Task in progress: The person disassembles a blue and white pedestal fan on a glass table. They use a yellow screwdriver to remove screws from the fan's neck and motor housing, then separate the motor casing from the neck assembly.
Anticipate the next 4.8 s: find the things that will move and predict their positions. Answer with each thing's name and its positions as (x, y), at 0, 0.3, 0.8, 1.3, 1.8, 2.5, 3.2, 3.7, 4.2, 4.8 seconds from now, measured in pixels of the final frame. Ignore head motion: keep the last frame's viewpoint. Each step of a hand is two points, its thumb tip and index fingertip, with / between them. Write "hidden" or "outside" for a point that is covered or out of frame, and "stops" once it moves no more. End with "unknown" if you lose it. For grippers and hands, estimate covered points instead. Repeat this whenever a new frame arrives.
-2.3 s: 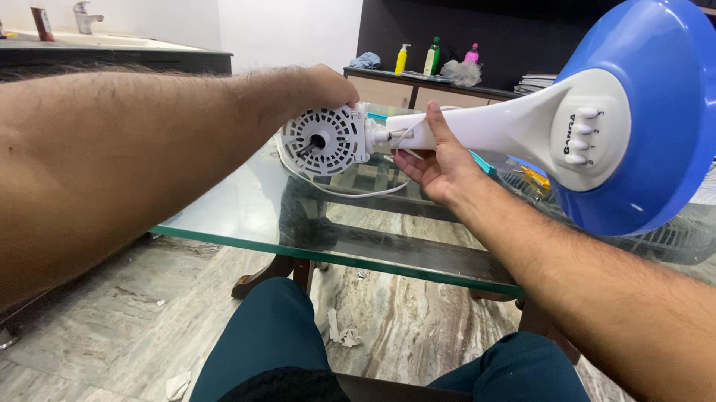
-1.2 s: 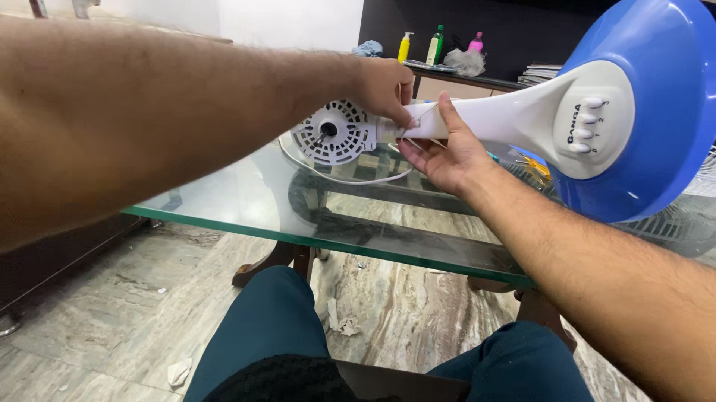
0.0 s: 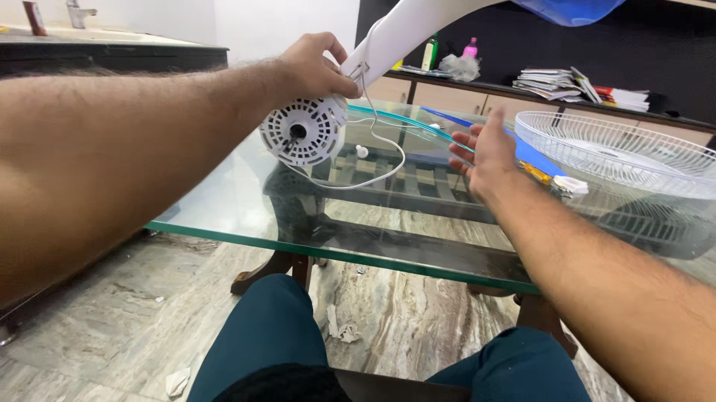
blue and white fan body: (420, 20) (445, 16) (460, 17) (458, 17) (420, 15) (414, 32) (507, 86) (508, 94) (505, 108) (497, 108)
left hand: (351, 95)/(341, 67) (350, 100)/(341, 72) (353, 105)/(344, 75) (350, 102)/(342, 75) (346, 95)/(337, 66) (365, 97)/(356, 67) (388, 132)/(386, 97) (388, 135)/(387, 103) (391, 140)/(388, 101) (384, 138)/(384, 103)
right hand: (501, 107)/(472, 129) (425, 132)/(422, 146) (446, 144)/(448, 147) (556, 183)/(554, 181) (564, 189)/(578, 192) (396, 97)/(395, 99) (404, 126)/(396, 129) (403, 129)/(398, 129) (419, 126)/(410, 135) (409, 114)/(396, 128)

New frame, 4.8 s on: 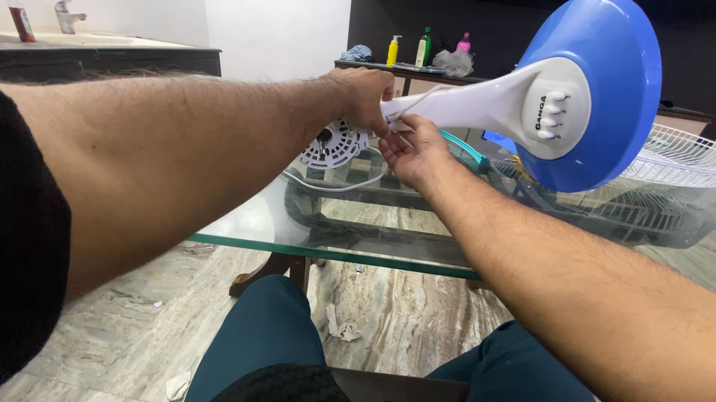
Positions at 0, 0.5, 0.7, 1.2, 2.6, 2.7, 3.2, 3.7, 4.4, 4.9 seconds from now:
blue and white fan body: (492, 105) (492, 108) (492, 108) (489, 108) (488, 106) (492, 106) (490, 111) (492, 108) (484, 115) (473, 113)
left hand: (380, 138)/(379, 103) (378, 138)/(374, 99) (375, 138)/(376, 99) (376, 138)/(378, 105) (370, 99)/(397, 109) (371, 102)/(397, 111) (366, 105)/(391, 112) (354, 97)/(370, 109) (344, 101)/(363, 113) (339, 105)/(358, 117)
right hand: (405, 113)/(392, 127) (402, 115)/(389, 128) (401, 116)/(388, 128) (406, 115)/(392, 134) (424, 96)/(394, 121) (421, 97)/(394, 121) (419, 106)/(405, 127) (450, 89)/(439, 114) (396, 136)/(392, 150) outside

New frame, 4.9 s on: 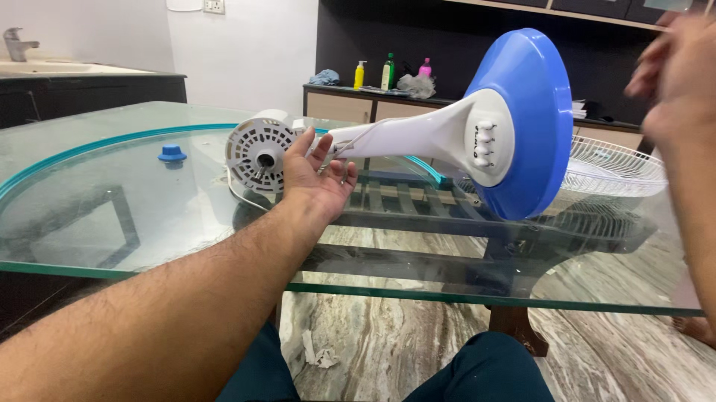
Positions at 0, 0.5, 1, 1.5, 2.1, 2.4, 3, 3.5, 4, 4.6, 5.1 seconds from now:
blue and white fan body: (436, 133) (442, 133) (434, 135) (428, 123) (451, 124) (449, 129) (426, 139) (423, 139) (421, 140) (432, 138) (430, 138)
yellow screwdriver: hidden hidden hidden (346, 97) (357, 113) (360, 97) (361, 76) (352, 83) (343, 86) stops
right hand: (665, 24)/(640, 42) (436, 117)/(437, 128) (445, 28)/(444, 48) (354, 81)/(361, 99) (361, 99)/(369, 105) (364, 87)/(369, 84) (357, 60)/(359, 68) (347, 70)/(353, 76) (332, 79)/(342, 61) (336, 64)/(347, 67) (330, 61)/(344, 65)

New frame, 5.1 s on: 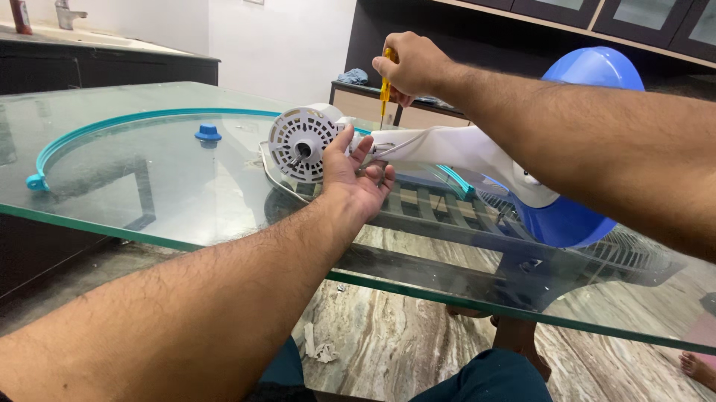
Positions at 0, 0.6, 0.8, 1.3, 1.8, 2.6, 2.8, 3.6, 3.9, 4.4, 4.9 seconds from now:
blue and white fan body: (470, 147) (464, 147) (454, 152) (474, 149) (480, 146) (479, 147) (459, 148) (460, 150) (465, 151) (490, 142) (473, 131)
yellow screwdriver: (386, 85) (382, 84) (381, 90) (399, 95) (393, 92) (387, 88) (377, 88) (391, 116) (392, 123) (400, 110) (422, 46)
left hand: (347, 125)/(369, 140) (351, 124)/(373, 141) (354, 125)/(374, 141) (354, 126)/(372, 143) (355, 126)/(375, 144) (358, 126)/(376, 145) (355, 127)/(373, 144) (353, 125)/(372, 143) (351, 119)/(371, 132) (378, 108)/(359, 105) (379, 120)/(359, 109)
right hand: (377, 60)/(389, 65) (371, 73)/(380, 72) (375, 80)/(379, 62) (396, 74)/(405, 75) (396, 79)/(392, 75) (375, 69)/(387, 77) (362, 70)/(381, 74) (381, 129)/(392, 127) (383, 147)/(401, 133) (383, 141)/(392, 110) (412, 22)/(407, 40)

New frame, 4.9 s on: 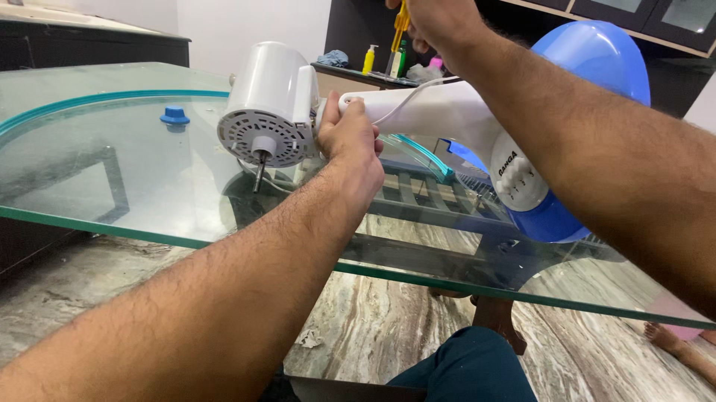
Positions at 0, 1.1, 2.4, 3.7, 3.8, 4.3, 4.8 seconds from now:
yellow screwdriver: (401, 25) (369, 58) (365, 57) (352, 57) (357, 60) (361, 65) (365, 67)
right hand: outside/(385, 17) (359, 55)/(369, 47) (360, 40)/(367, 39) (337, 35)/(358, 39) (349, 43)/(361, 43) (354, 45)/(375, 42) (358, 47)/(393, 48)

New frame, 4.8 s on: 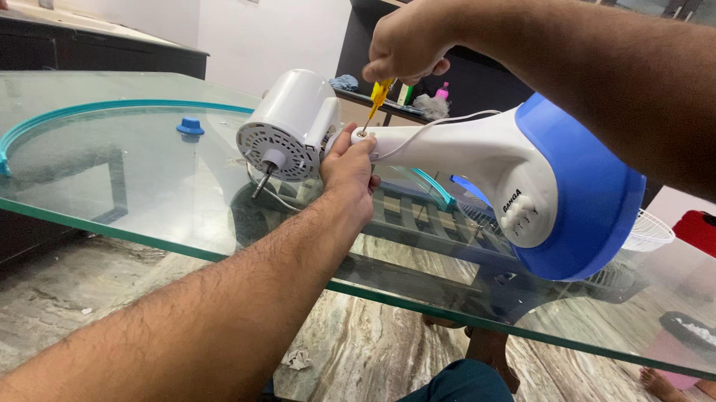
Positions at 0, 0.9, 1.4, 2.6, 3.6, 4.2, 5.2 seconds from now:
yellow screwdriver: (379, 93) (373, 97) (372, 90) (361, 94) (365, 97) (368, 93) (363, 91)
right hand: (375, 74)/(408, 78) (367, 90)/(385, 81) (355, 63)/(381, 65) (345, 80)/(382, 73) (351, 80)/(391, 78) (352, 78)/(374, 66) (339, 68)/(377, 68)

